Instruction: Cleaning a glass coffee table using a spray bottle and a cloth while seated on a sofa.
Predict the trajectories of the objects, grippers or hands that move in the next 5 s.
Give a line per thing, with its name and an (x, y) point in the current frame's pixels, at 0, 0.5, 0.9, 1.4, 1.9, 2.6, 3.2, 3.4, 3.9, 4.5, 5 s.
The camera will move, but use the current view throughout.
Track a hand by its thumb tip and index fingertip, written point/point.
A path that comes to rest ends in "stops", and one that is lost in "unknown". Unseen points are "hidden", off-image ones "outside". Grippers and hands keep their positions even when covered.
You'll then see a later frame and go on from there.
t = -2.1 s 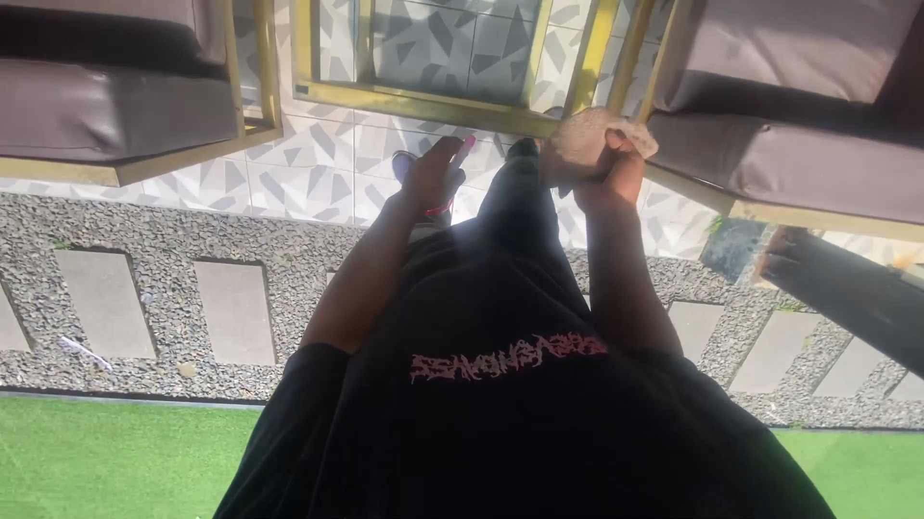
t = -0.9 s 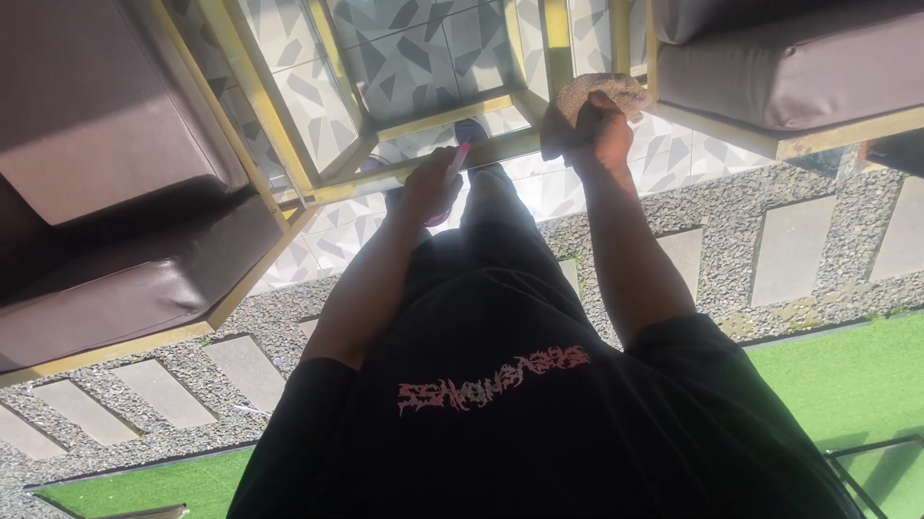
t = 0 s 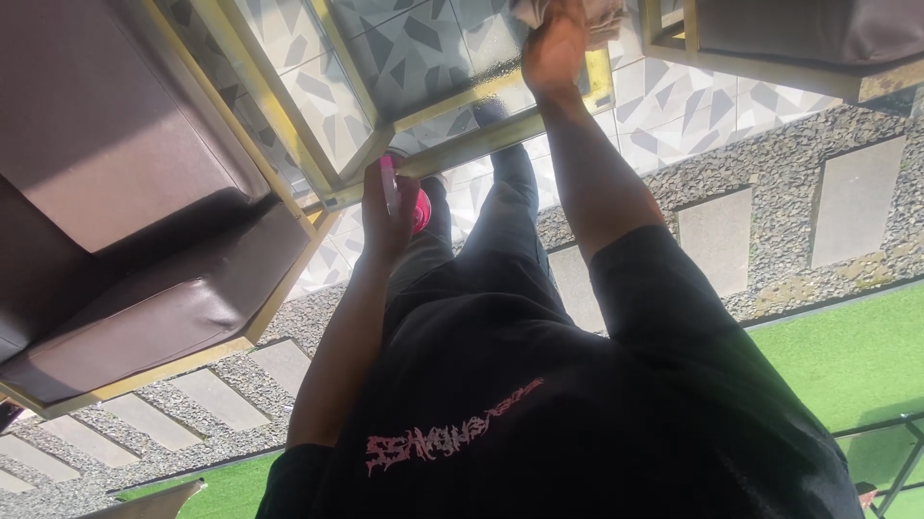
pink spray bottle: (404, 199) (354, 220) (345, 229) (395, 199) (381, 208) (359, 215) (371, 211) (375, 214) (375, 223) (357, 232) (365, 233)
beige cleaning cloth: (575, 17) (503, 111) (572, 90) (565, 71) (424, 31) (487, 16) (552, 24) (562, 41) (544, 66) (417, 49) (548, 37)
left hand: (406, 177)/(401, 163) (370, 206)/(353, 187) (351, 206)/(338, 194) (411, 180)/(387, 157) (385, 189)/(367, 170) (364, 197)/(346, 181) (371, 194)/(360, 178) (379, 196)/(366, 180) (374, 199)/(371, 186) (348, 208)/(345, 197) (370, 222)/(358, 201)
right hand: (547, 34)/(542, 24) (493, 136)/(476, 116) (556, 117)/(557, 68) (542, 101)/(533, 74) (421, 58)/(403, 25) (496, 41)/outside (569, 28)/outside (559, 78)/(546, 29) (542, 90)/(532, 46) (425, 83)/(392, 44) (549, 81)/(521, 40)

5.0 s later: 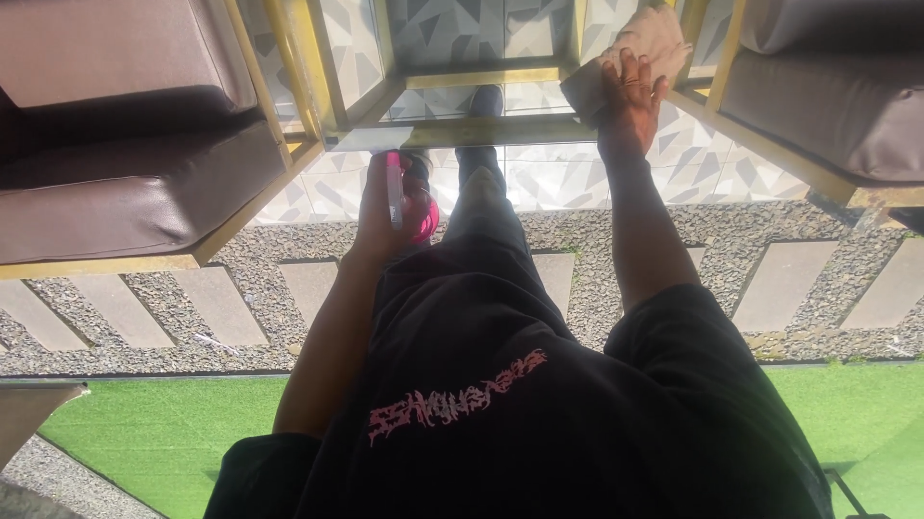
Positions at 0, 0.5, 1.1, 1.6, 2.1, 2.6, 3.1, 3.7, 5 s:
pink spray bottle: (410, 205) (334, 222) (179, 221) (189, 212) (220, 182) (232, 178) (199, 178) (212, 169) (202, 180)
beige cleaning cloth: (628, 63) (455, 109) (478, 127) (300, 151) (460, 98) (472, 62) (267, 106) (330, 22) (309, 140)
left hand: (418, 195)/(413, 169) (341, 214)/(334, 188) (191, 215)/(192, 193) (200, 203)/(197, 180) (225, 175)/(234, 150) (242, 165)/(236, 141) (200, 159)/(195, 140) (214, 153)/(209, 132) (210, 173)/(209, 154)
right hand: (614, 106)/(601, 56) (442, 138)/(430, 100) (461, 148)/(454, 122) (297, 183)/(284, 163) (445, 98)/(445, 59) (448, 52)/(449, 34) (266, 133)/(241, 127) (328, 63)/(304, 15) (290, 165)/(278, 148)

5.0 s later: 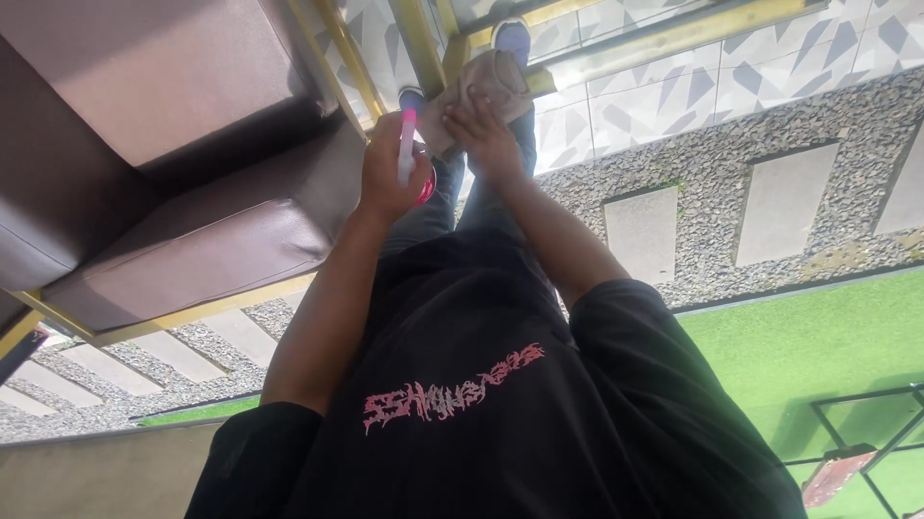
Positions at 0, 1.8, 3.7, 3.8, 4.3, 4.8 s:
pink spray bottle: (413, 163) outside outside outside outside outside
beige cleaning cloth: (476, 98) outside hidden outside outside outside
left hand: (419, 153)/(418, 129) outside outside outside outside outside
right hand: (457, 135)/(444, 117) outside outside outside outside outside

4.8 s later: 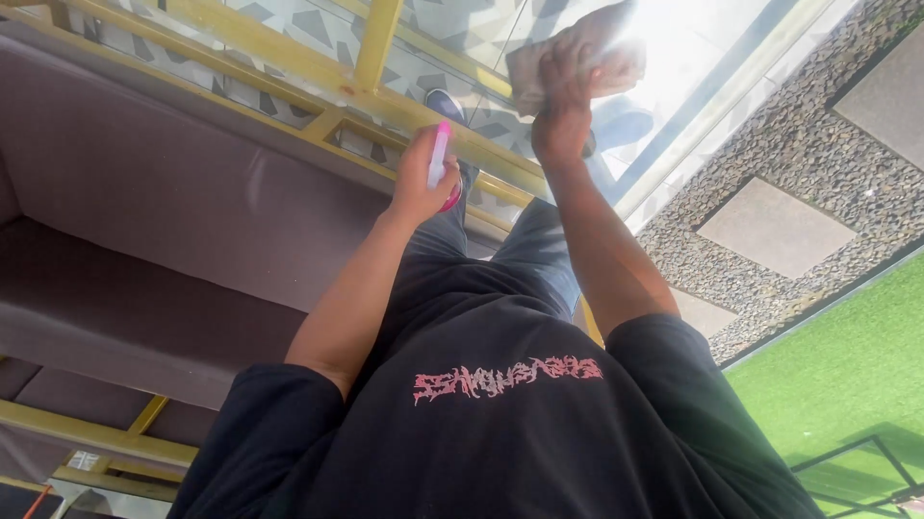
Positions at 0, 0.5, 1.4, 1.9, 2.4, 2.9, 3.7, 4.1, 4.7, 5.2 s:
pink spray bottle: (442, 170) (436, 183) (331, 142) (239, 119) (235, 106) (252, 148) (261, 143) (258, 135) stops
beige cleaning cloth: (575, 63) (508, 93) (441, 126) outside (416, 104) (435, 56) outside (414, 123) outside (501, 123)
left hand: (456, 160)/(455, 138) (450, 171)/(445, 148) (344, 127)/(333, 104) (256, 92)/(242, 67) (252, 91)/(241, 66) (257, 132)/(250, 116) (266, 120)/(255, 110) (271, 113)/(252, 96) stops
right hand: (568, 101)/(541, 61) (505, 117)/(477, 103) (434, 158)/(407, 131) outside (409, 128)/(386, 107) (414, 108)/(426, 66) outside (407, 146)/(392, 128) outside (491, 140)/(483, 115)

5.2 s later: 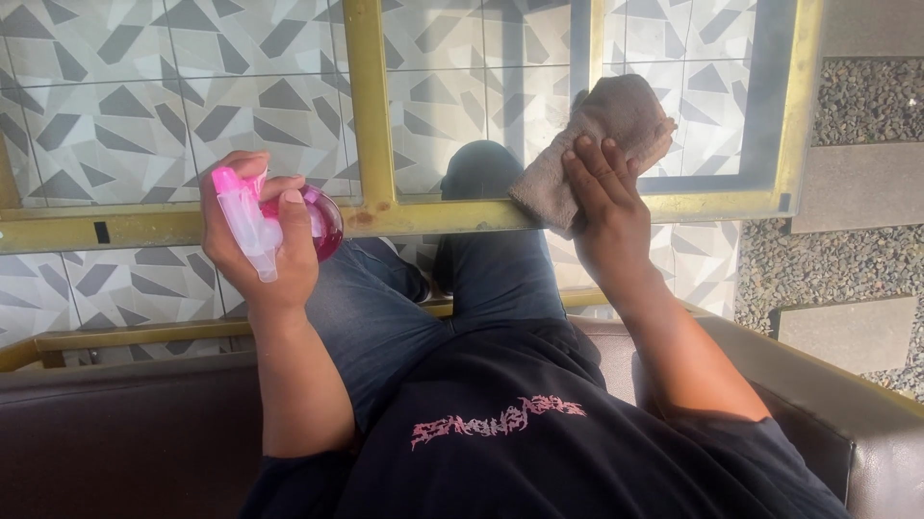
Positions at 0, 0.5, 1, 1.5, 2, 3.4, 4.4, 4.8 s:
pink spray bottle: (277, 223) (280, 229) (281, 223) (282, 229) (344, 201) (215, 224) (228, 230) (214, 226)
beige cleaning cloth: (595, 153) (594, 50) (546, 159) (410, 31) (551, 104) (464, 0) outside outside
left hand: (291, 186)/(266, 167) (288, 194)/(266, 179) (289, 187)/(269, 173) (287, 202)/(268, 184) (365, 166)/(351, 141) (212, 188)/(193, 169) (223, 198)/(212, 180) (214, 194)/(188, 168)
right hand: (585, 182)/(568, 151) (591, 93)/(580, 40) (527, 192)/(507, 167) (417, 50)/(395, 31) (558, 139)/(536, 124) (457, 46)/(428, 15) outside (387, 38)/outside

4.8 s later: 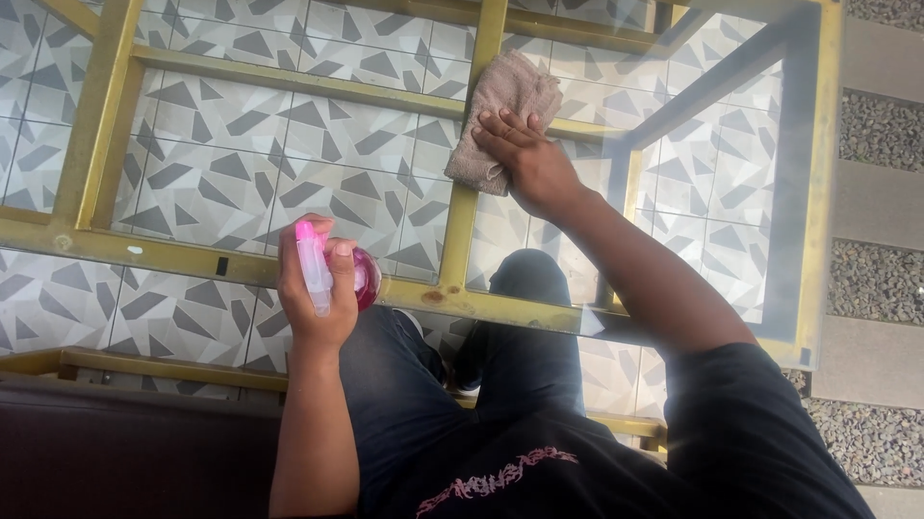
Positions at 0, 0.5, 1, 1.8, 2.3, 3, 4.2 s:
pink spray bottle: (333, 271) (345, 276) (329, 279) (342, 274) (378, 230) (477, 106) (432, 202)
beige cleaning cloth: (502, 121) outside (534, 42) outside (563, 56) outside (506, 87)
left hand: (343, 247)/(331, 224) (354, 252)/(337, 229) (335, 250)/(325, 235) (349, 249)/(337, 235) (385, 203)/(378, 190) (489, 84)/(484, 61) (449, 193)/(440, 158)
right hand: (480, 160)/(476, 129) (499, 8)/outside (546, 57)/(532, 40) (569, 7)/(565, 4) (551, 85)/(544, 56) (532, 25)/outside (489, 123)/(480, 99)

